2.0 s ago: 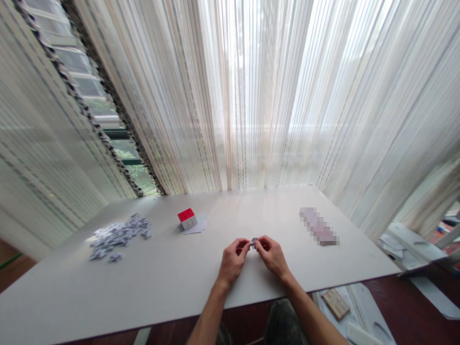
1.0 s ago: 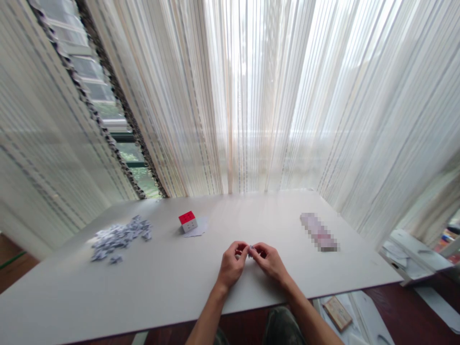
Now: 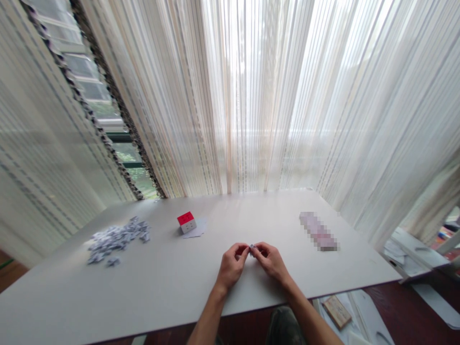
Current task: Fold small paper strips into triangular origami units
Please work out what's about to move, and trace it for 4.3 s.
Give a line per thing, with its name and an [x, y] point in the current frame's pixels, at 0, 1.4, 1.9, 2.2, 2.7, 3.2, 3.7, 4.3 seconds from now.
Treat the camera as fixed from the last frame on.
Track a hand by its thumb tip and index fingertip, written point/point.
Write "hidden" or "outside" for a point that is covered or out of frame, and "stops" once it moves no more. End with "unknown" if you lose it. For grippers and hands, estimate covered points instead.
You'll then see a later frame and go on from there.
small white folded paper piece: [251, 249] [254, 250] [251, 250] [252, 254] [256, 279] stops
left hand: [249, 250]/[251, 249] [252, 251]/[253, 250] [248, 248]/[250, 244] [251, 257]/[253, 251] [253, 284]/[258, 284] [252, 291]/[257, 279] [254, 284]/[253, 287] [253, 283]/[254, 284]
right hand: [254, 250]/[251, 252] [254, 252]/[252, 252] [253, 256]/[251, 254] [257, 257]/[255, 258] [263, 284]/[258, 281] [262, 289]/[259, 289] [260, 285]/[259, 286] [259, 281]/[259, 282]

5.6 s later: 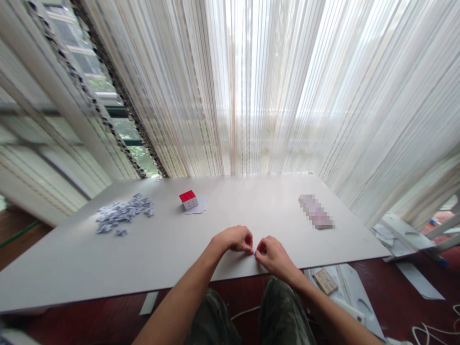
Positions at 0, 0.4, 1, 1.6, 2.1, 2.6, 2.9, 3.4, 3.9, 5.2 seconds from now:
right hand: [258, 252]/[259, 253] [260, 257]/[257, 257] [265, 263]/[256, 258] [264, 263]/[257, 258] [261, 254]/[260, 249] [260, 250]/[258, 247] [261, 250]/[258, 248] [263, 254]/[260, 257] [262, 257]/[260, 258] [263, 258]/[258, 257]

